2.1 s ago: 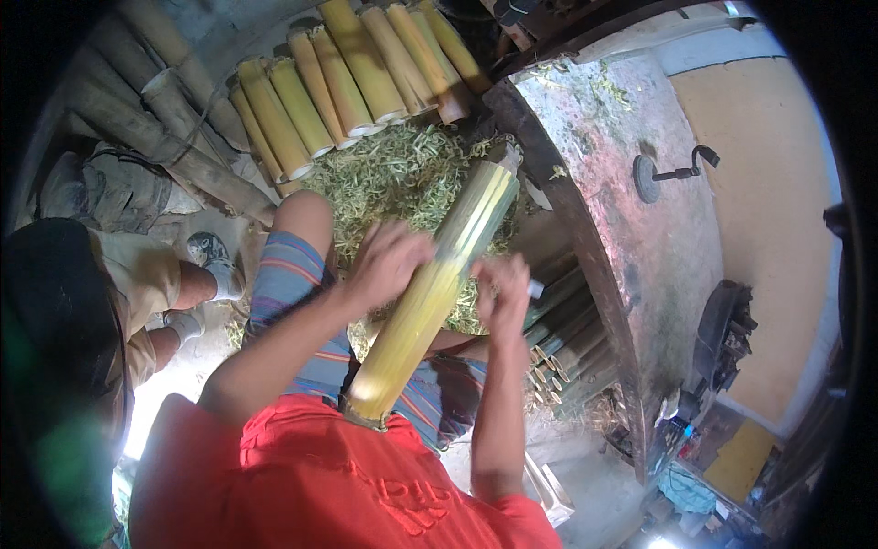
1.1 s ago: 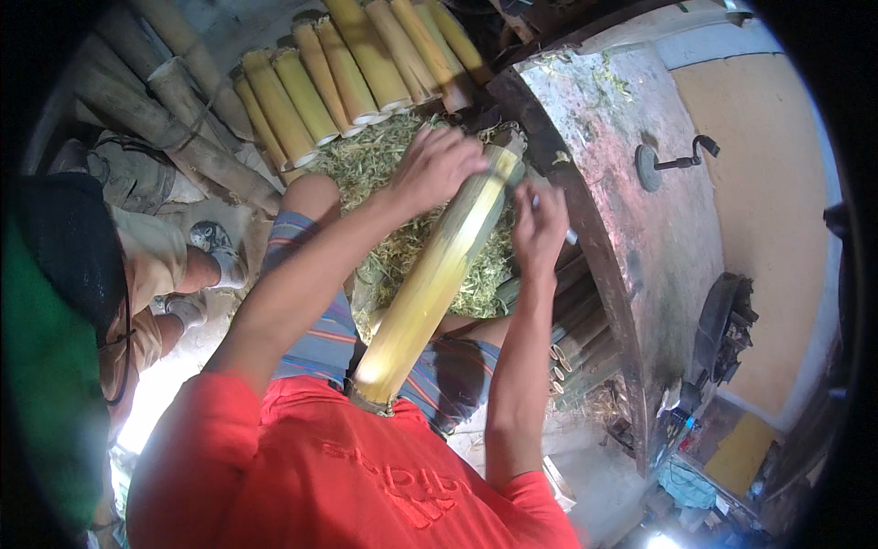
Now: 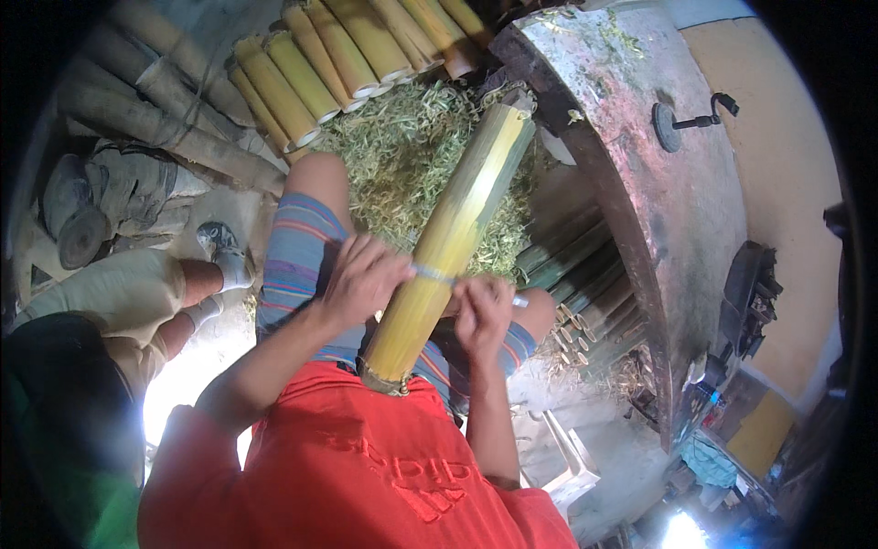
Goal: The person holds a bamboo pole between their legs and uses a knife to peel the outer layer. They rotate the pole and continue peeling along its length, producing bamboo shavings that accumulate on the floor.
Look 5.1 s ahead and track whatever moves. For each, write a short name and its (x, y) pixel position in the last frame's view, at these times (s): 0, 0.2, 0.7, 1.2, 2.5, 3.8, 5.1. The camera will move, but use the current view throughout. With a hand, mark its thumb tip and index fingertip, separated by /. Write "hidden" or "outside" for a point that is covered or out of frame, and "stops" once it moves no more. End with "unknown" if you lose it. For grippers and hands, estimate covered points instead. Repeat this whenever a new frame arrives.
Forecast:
long thin metal knife: (442, 277) (515, 129) (484, 176) (452, 225) (470, 218) (440, 281) (464, 234)
left hand: (409, 268)/(405, 258) (480, 126)/(473, 118) (447, 283)/(419, 213) (431, 274)/(425, 230) (445, 198)/(439, 194) (411, 265)/(406, 256) (428, 226)/(423, 220)
right hand: (462, 286)/(463, 279) (527, 147)/(529, 140) (508, 218)/(512, 211) (472, 244)/(477, 234) (492, 216)/(495, 209) (464, 274)/(466, 269) (476, 239)/(487, 229)

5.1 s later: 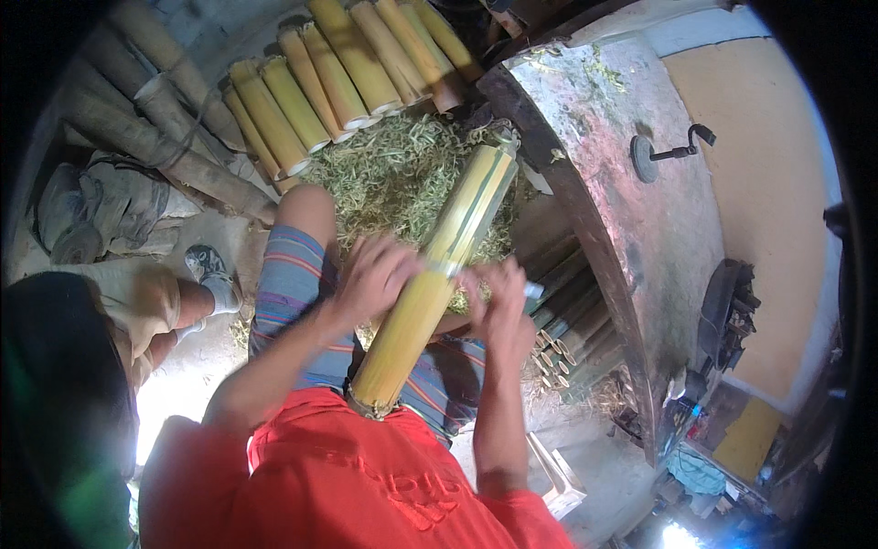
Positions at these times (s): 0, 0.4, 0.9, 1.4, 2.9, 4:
long thin metal knife: (450, 269) (505, 155) (458, 243) (438, 281) (449, 262) (445, 267)
left hand: (416, 261)/(411, 255) (474, 152)/(466, 149) (430, 236)/(423, 229) (420, 265)/(410, 258) (420, 253)/(413, 248) (416, 320)/(410, 272)
right hand: (461, 273)/(472, 264) (513, 165)/(520, 163) (474, 245)/(482, 241) (454, 278)/(467, 269) (460, 264)/(474, 253) (452, 276)/(466, 272)

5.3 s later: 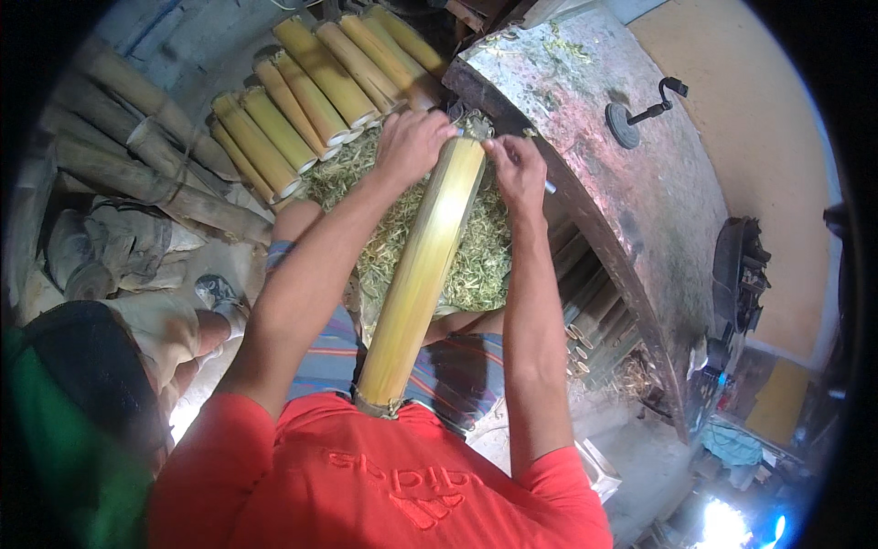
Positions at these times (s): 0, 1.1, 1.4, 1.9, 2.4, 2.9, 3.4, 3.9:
long thin metal knife: (477, 141) (477, 143) (470, 172) (470, 158) (506, 167) (441, 233) (426, 278) (477, 140)
left hand: (450, 136)/(442, 134) (440, 146)/(434, 143) (437, 159)/(428, 156) (437, 150)/(429, 148) (435, 285)/(397, 229) (411, 291)/(421, 271) (397, 279)/(396, 266) (453, 137)/(442, 135)
right hand: (486, 148)/(495, 145) (477, 154)/(490, 154) (471, 171)/(486, 167) (475, 152)/(489, 149) (517, 195)/(523, 198) (452, 240)/(462, 236) (437, 285)/(445, 281) (491, 151)/(495, 149)

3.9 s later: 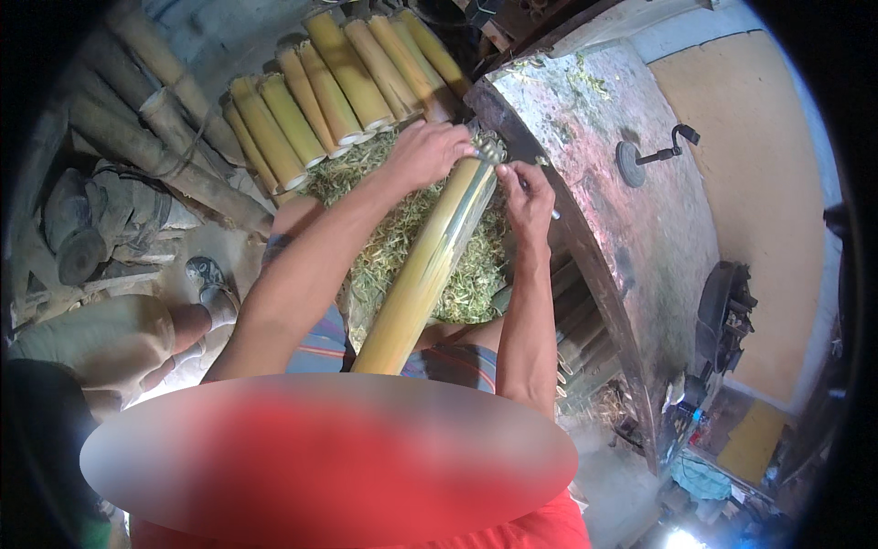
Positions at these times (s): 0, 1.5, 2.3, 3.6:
long thin metal knife: (490, 162) (468, 209) (478, 205) (440, 269)
left hand: (468, 156)/(457, 152) (445, 201)/(434, 197) (424, 297)/(402, 250) (420, 263)/(416, 256)
right hand: (502, 174)/(506, 172) (483, 218)/(489, 217) (491, 234)/(498, 232) (458, 272)/(462, 270)

